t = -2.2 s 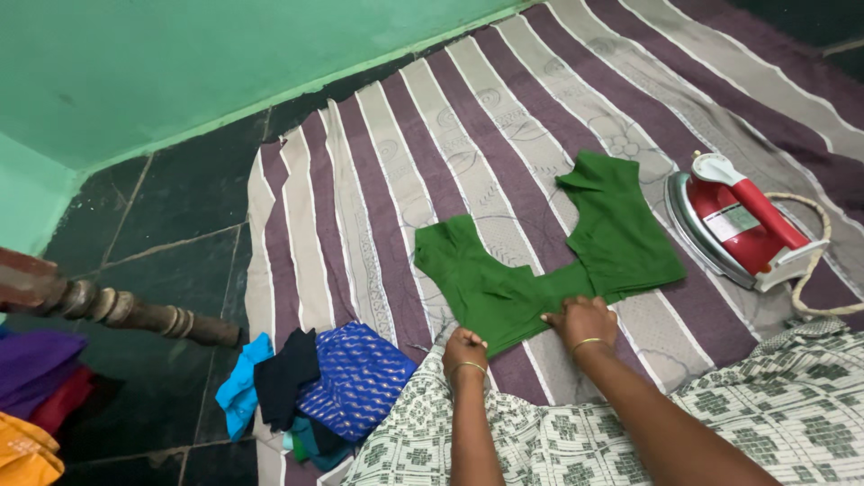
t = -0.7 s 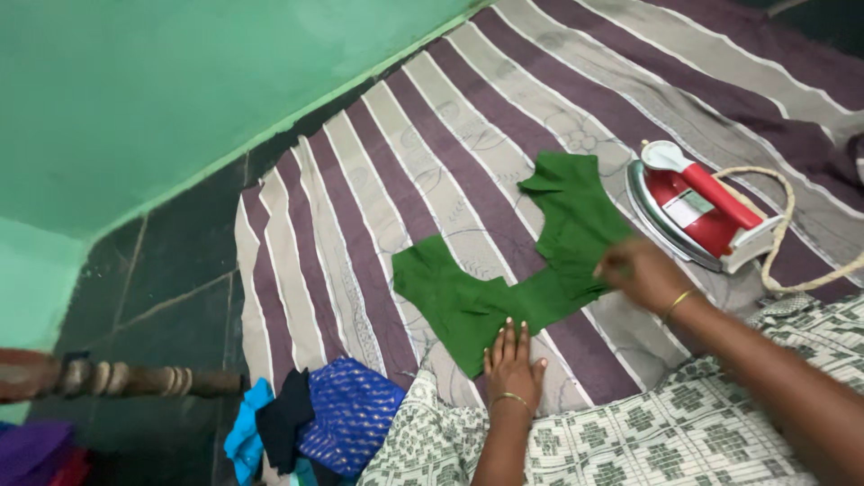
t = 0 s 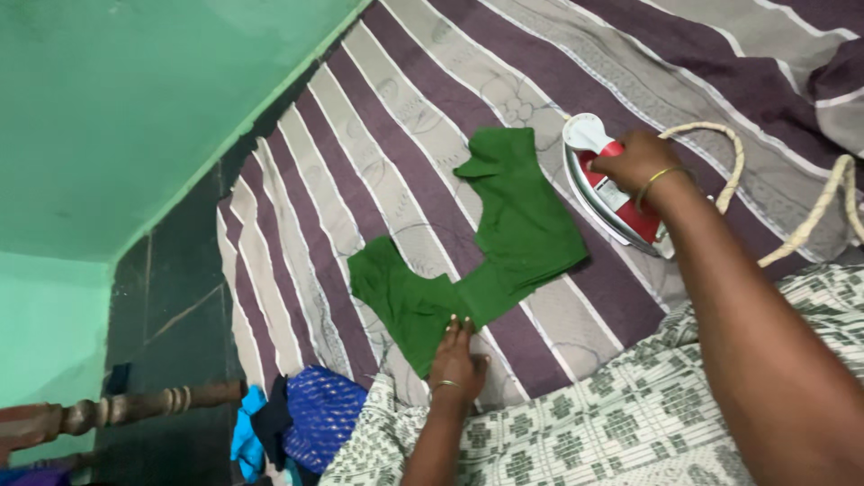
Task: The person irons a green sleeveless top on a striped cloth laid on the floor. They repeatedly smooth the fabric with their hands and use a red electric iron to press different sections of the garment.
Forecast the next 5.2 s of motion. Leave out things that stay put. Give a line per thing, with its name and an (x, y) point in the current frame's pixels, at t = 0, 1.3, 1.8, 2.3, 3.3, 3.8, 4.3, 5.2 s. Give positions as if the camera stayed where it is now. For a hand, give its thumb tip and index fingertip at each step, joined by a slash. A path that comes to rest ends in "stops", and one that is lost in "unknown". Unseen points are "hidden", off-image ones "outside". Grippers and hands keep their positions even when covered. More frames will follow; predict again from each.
red and white electric iron: (614, 189) (461, 334) (453, 335) (441, 343) (438, 339) (431, 329) (408, 301) (452, 331)
left hand: (484, 358)/(466, 319) (418, 367)/(401, 346) (436, 382)/(420, 352) (429, 384)/(419, 358) (430, 371)/(424, 342) (427, 368)/(422, 351) (425, 348)/(416, 343) (408, 355)/(403, 355)
right hand: (592, 170)/(614, 161) (431, 330)/(455, 299) (416, 324)/(448, 295) (404, 341)/(434, 310) (401, 336)/(432, 305) (394, 322)/(434, 311) (377, 290)/(414, 276) (417, 328)/(449, 296)

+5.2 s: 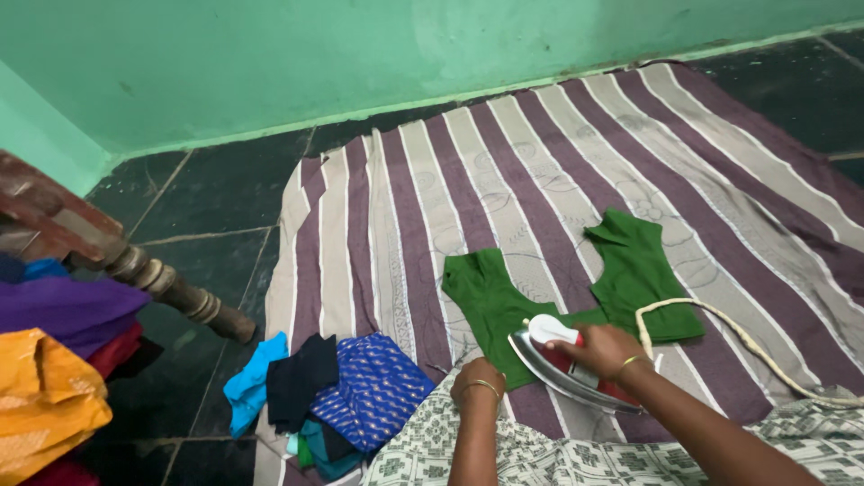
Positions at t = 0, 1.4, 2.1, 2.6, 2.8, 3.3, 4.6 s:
red and white electric iron: (578, 364) (579, 383) (615, 332) (611, 341) (619, 338) (614, 343) (616, 345)
left hand: (503, 374)/(488, 375) (495, 380)/(481, 377) (494, 368)/(491, 369) (506, 376)/(501, 375) (518, 383)/(517, 381) (510, 387)/(515, 389) (515, 389)/(513, 380)
right hand: (550, 346)/(572, 336) (556, 369)/(576, 349) (598, 345)/(603, 317) (602, 351)/(605, 334) (611, 348)/(623, 338) (600, 348)/(610, 335) (597, 346)/(602, 333)

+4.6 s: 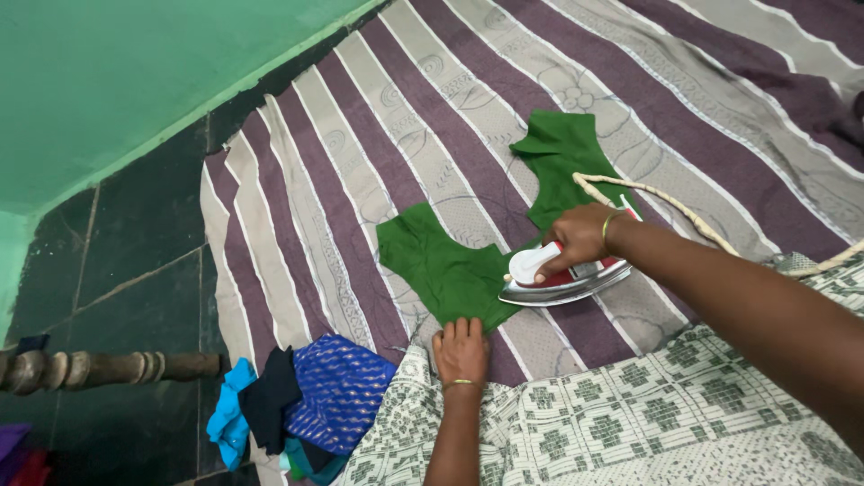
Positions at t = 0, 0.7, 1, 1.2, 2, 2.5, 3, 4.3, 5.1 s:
red and white electric iron: (564, 273) (559, 274) (559, 275) (559, 274) (558, 278) (555, 281) (550, 281) (518, 316) (523, 301)
green top: (459, 278) (457, 279) (456, 279) (456, 278) (455, 278) (451, 277) (455, 277) (434, 275) (434, 275)
left hand: (479, 337)/(475, 327) (467, 340)/(463, 331) (459, 324)/(458, 320) (468, 330)/(459, 317) (476, 330)/(478, 317) (473, 329)/(474, 328) (482, 343)/(481, 339) (424, 316)/(413, 310) (422, 315)/(410, 309)
right hand: (541, 285)/(551, 258) (535, 286)/(560, 264) (535, 287)/(557, 264) (536, 287)/(559, 263) (537, 290)/(558, 266) (534, 297)/(550, 267) (530, 300)/(543, 269) (499, 338)/(517, 300) (495, 305)/(512, 275)

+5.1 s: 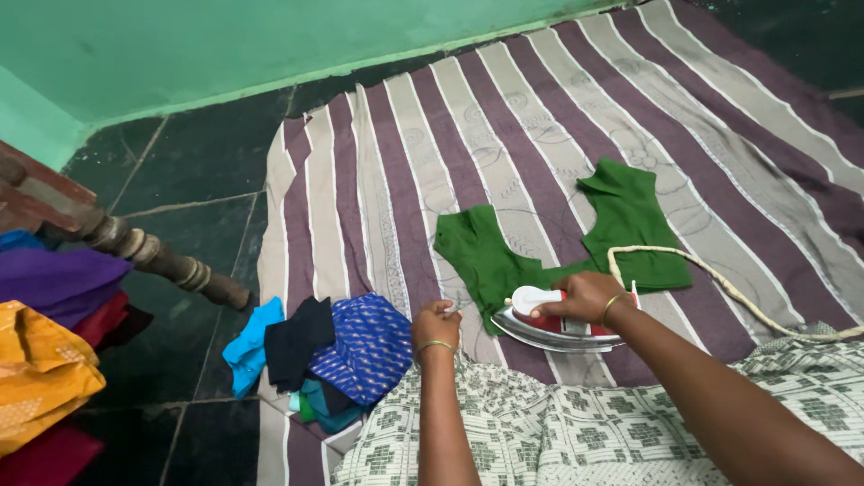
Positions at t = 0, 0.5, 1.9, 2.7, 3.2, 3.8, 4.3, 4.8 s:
red and white electric iron: (560, 320) (552, 335) (606, 309) (554, 320) (528, 293) (507, 262) (528, 289) (536, 312)
left hand: (458, 313)/(447, 306) (463, 308)/(452, 300) (483, 314)/(475, 309) (487, 333)/(466, 321) (490, 327)/(478, 324) (487, 308)/(471, 311) stops
right hand: (538, 314)/(553, 297) (530, 342)/(546, 312) (585, 267)/(616, 294) (533, 289)/(563, 306) (508, 263)/(535, 271) (486, 231)/(512, 244) (500, 255)/(530, 266) (513, 285)/(543, 300)

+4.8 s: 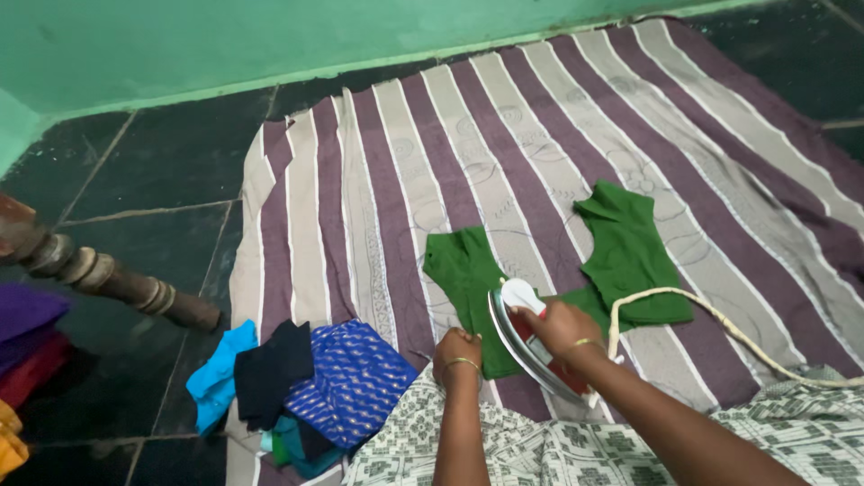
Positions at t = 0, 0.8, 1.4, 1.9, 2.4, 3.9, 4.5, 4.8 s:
red and white electric iron: (540, 340) (548, 353) (554, 357) (525, 332) (549, 344) (504, 320) (547, 341) (531, 317)
left hand: (478, 337)/(468, 341) (484, 335)/(467, 339) (460, 339)/(458, 343) (470, 328)/(461, 340) (476, 298)/(453, 293) (439, 301)/(432, 294) (460, 324)/(439, 306) (463, 320)/(443, 299)
right hand: (517, 311)/(546, 328) (523, 325)/(553, 337) (523, 341)/(546, 324) (496, 309)/(526, 315) (524, 326)/(553, 314) (475, 295)/(507, 301) (524, 312)/(547, 325) (505, 290)/(532, 302)

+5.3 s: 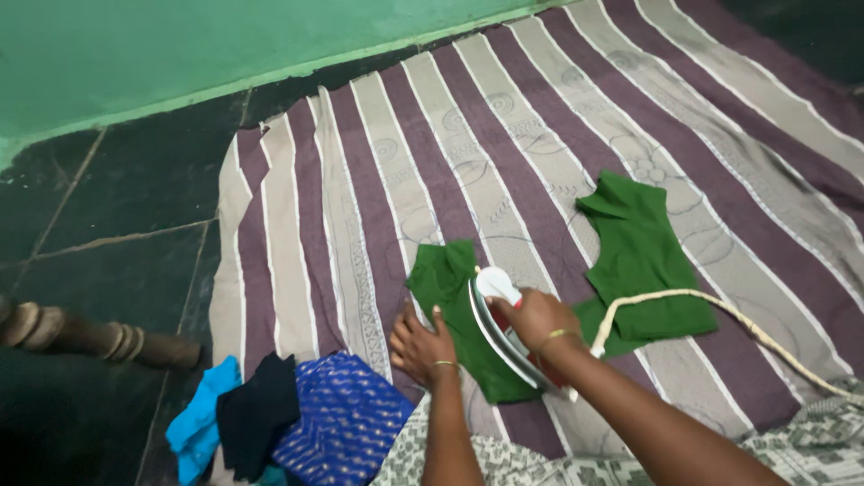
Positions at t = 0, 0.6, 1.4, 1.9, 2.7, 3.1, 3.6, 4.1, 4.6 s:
red and white electric iron: (516, 328) (495, 299) (460, 271) (441, 265) (486, 322) (532, 363) (573, 398) (536, 362) (489, 341)
left hand: (436, 307)/(406, 303) (409, 288)/(399, 295) (407, 299)/(401, 293) (407, 301)/(400, 294) (458, 347)/(430, 326) (463, 372)/(439, 350) (468, 366)/(438, 348) (459, 360)/(438, 349) (415, 319)/(375, 310)
right hand: (489, 299)/(518, 311) (468, 269)/(495, 284) (433, 243)/(469, 256) (412, 237)/(446, 251) (453, 290)/(486, 301) (500, 325)/(527, 339) (535, 370)/(566, 378) (507, 331)/(544, 336) (457, 313)/(499, 317)

